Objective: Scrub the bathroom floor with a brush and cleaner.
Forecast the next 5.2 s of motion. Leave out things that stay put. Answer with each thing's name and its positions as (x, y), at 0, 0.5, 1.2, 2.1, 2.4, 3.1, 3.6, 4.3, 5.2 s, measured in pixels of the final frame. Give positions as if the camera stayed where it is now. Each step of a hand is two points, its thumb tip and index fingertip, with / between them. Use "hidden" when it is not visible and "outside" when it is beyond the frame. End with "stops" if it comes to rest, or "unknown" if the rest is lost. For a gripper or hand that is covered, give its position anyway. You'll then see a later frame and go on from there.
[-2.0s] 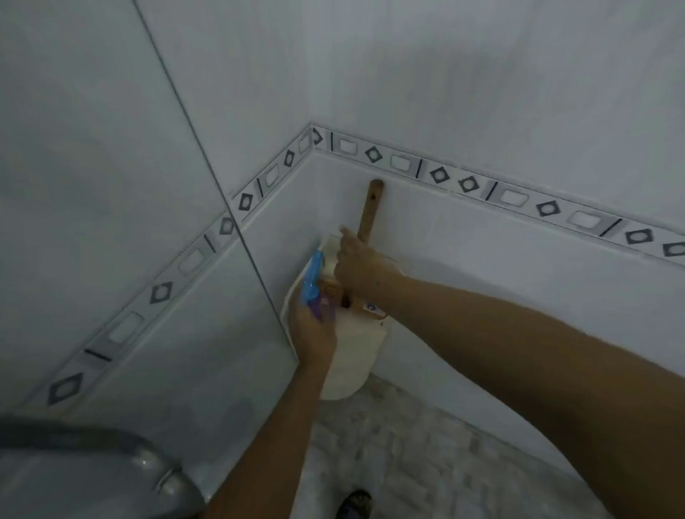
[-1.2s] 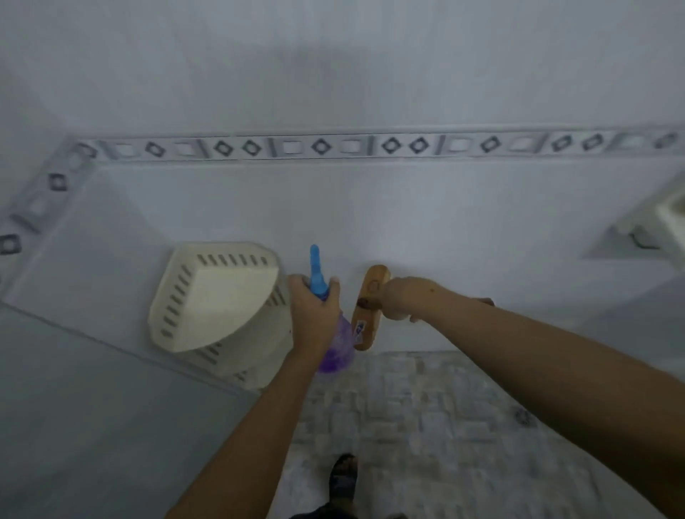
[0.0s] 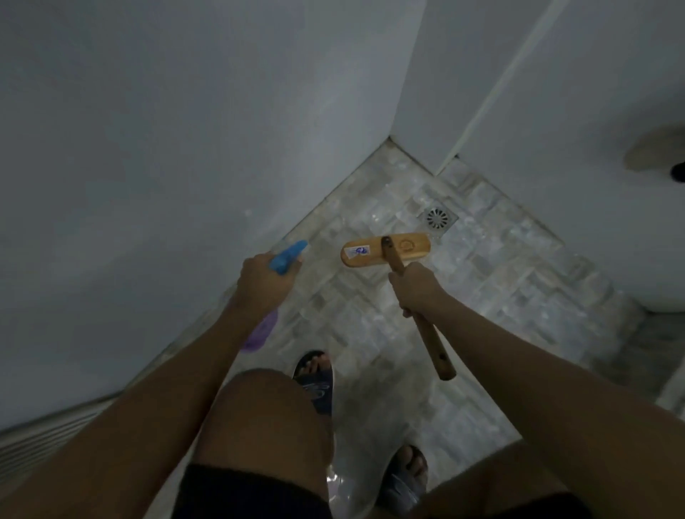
purple spray bottle with blue nozzle: (265, 300) (272, 295) (260, 305) (255, 307) (254, 308) (295, 265) stops
wooden-handled scrub brush: (398, 268) (358, 273) (315, 244) (324, 275) (311, 258) (387, 246) (371, 234) (359, 229) (352, 221)
left hand: (299, 261)/(278, 284) (294, 264)/(282, 280) (269, 277)/(264, 290) (263, 277)/(261, 290) (262, 282)/(259, 288) (327, 246)/(317, 256) (314, 243)/(308, 251) (308, 241)/(305, 247) (306, 243)/(301, 245)
right hand: (392, 274)/(396, 289) (357, 280)/(365, 281) (319, 248)/(323, 249) (323, 278)/(330, 280) (311, 261)/(314, 258) (383, 248)/(391, 256) (367, 237)/(371, 239) (357, 230)/(362, 234) (354, 230)/(355, 232)

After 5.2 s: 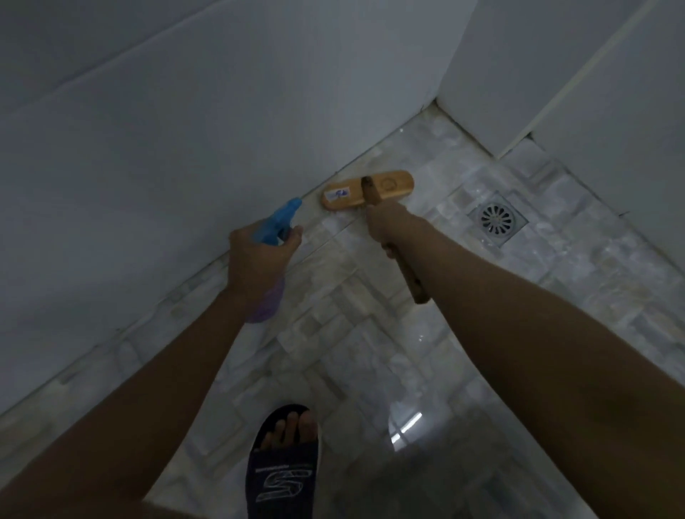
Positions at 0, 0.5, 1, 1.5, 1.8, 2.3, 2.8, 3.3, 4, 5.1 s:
purple spray bottle with blue nozzle: (267, 265) (193, 338) (182, 341) (180, 338) (182, 338) (243, 270) (291, 201) (286, 203) stops
wooden-handled scrub brush: (375, 204) (360, 302) (331, 302) (305, 266) (304, 262) (423, 234) (433, 156) (436, 171) (410, 141) (432, 137)
left hand: (297, 228)/(289, 230) (236, 293)/(220, 313) (227, 294)/(213, 313) (222, 291)/(212, 310) (219, 293)/(211, 308) (284, 237)/(273, 233) (329, 168)/(318, 175) (319, 164)/(307, 175) (322, 164)/(308, 176) (319, 164)/(309, 180)
right hand: (376, 219)/(376, 224) (355, 310)/(358, 297) (333, 311)/(342, 320) (305, 277)/(312, 274) (300, 271)/(306, 273) (418, 235)/(424, 252) (431, 163)/(429, 176) (432, 179)/(433, 196) (415, 153)/(429, 168) (438, 147)/(456, 160)

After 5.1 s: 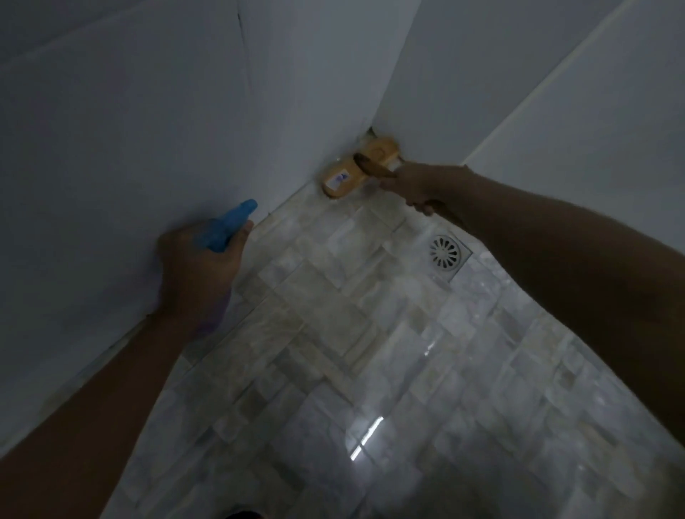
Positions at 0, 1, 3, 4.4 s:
purple spray bottle with blue nozzle: (208, 273) (206, 277) (95, 484) (288, 387)
wooden-handled scrub brush: (374, 171) (365, 269) (275, 388) (407, 504)
left hand: (246, 220)/(235, 238) (241, 229)/(225, 228) (140, 406)/(129, 418) (332, 343)/(315, 360)
right hand: (381, 182)/(400, 195) (367, 286)/(376, 292) (283, 402)/(288, 394) outside

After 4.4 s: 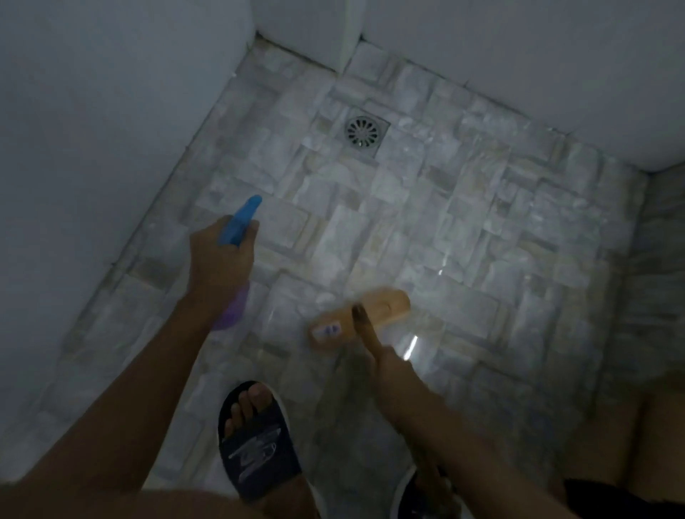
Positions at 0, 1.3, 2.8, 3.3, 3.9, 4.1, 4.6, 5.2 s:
purple spray bottle with blue nozzle: (230, 268) (267, 153) (308, 116) (301, 117) (246, 113) (250, 117) (238, 112) (237, 111)
wooden-handled scrub brush: (369, 336) (378, 228) (456, 97) (452, 113) (392, 132) (390, 86) (388, 65) (381, 69)
left hand: (255, 223)/(247, 242) (309, 119)/(290, 131) (354, 84)/(335, 96) (344, 80)/(331, 82) (280, 72)/(275, 77) (288, 83)/(274, 97) (269, 71)/(260, 75) (267, 74)/(254, 93)
right hand: (365, 354)/(370, 360) (372, 232)/(373, 253) (445, 129)/(443, 125) (446, 136)/(440, 137) (389, 136)/(390, 156) (384, 110)/(384, 111) (381, 89)/(379, 76) (379, 89)/(369, 89)

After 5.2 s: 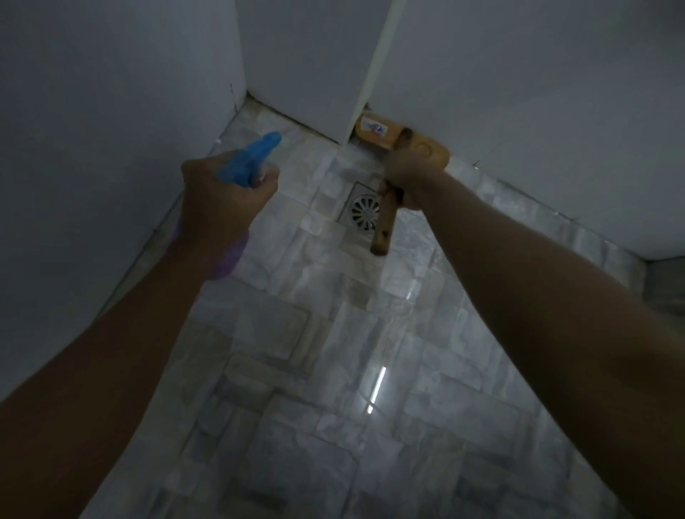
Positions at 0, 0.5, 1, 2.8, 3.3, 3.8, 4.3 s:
purple spray bottle with blue nozzle: (229, 209) (230, 205) (236, 215) (151, 287) (118, 280) (117, 280) (129, 282)
wooden-handled scrub brush: (399, 156) (402, 153) (379, 229) hidden (277, 161) (315, 218) (328, 222)
left hand: (271, 167)/(252, 185) (270, 164)/(253, 180) (298, 184)/(278, 193) (239, 251)/(223, 224) (159, 215)/(138, 222) (161, 217)/(141, 231) (168, 219)/(151, 218)
right hand: (395, 176)/(383, 176) (392, 168)/(381, 171) (365, 254)/(371, 255) unknown

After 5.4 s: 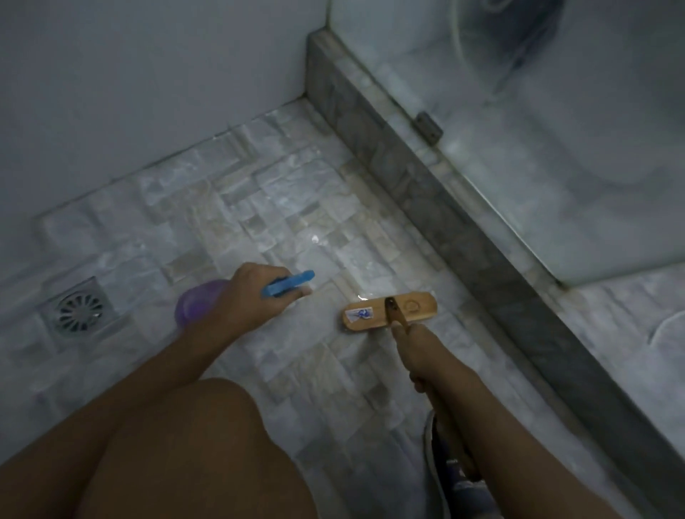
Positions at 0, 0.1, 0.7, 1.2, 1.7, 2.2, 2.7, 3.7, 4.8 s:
purple spray bottle with blue nozzle: (233, 300) (238, 297) (252, 280) (231, 276) (207, 296) (191, 263) (171, 253) (169, 252) (150, 261)
wooden-handled scrub brush: (398, 326) (398, 327) (401, 290) (395, 314) (341, 272) (317, 238) (284, 181) (322, 230) (271, 255)
left hand: (305, 287)/(282, 297) (312, 284)/(283, 295) (308, 253)/(294, 260) (282, 249)/(270, 244) (279, 270)/(259, 262) (225, 210)/(215, 226) (196, 197)/(190, 213) (210, 205)/(201, 228) (154, 203)/(152, 223)
right hand: (397, 318)/(400, 335) (398, 316)/(401, 334) (398, 283)/(399, 287) (392, 314)/(403, 333) (337, 272)/(345, 278) (312, 235)/(326, 256) (279, 177)/(289, 182) (315, 225)/(332, 245) (264, 258)/(280, 271)

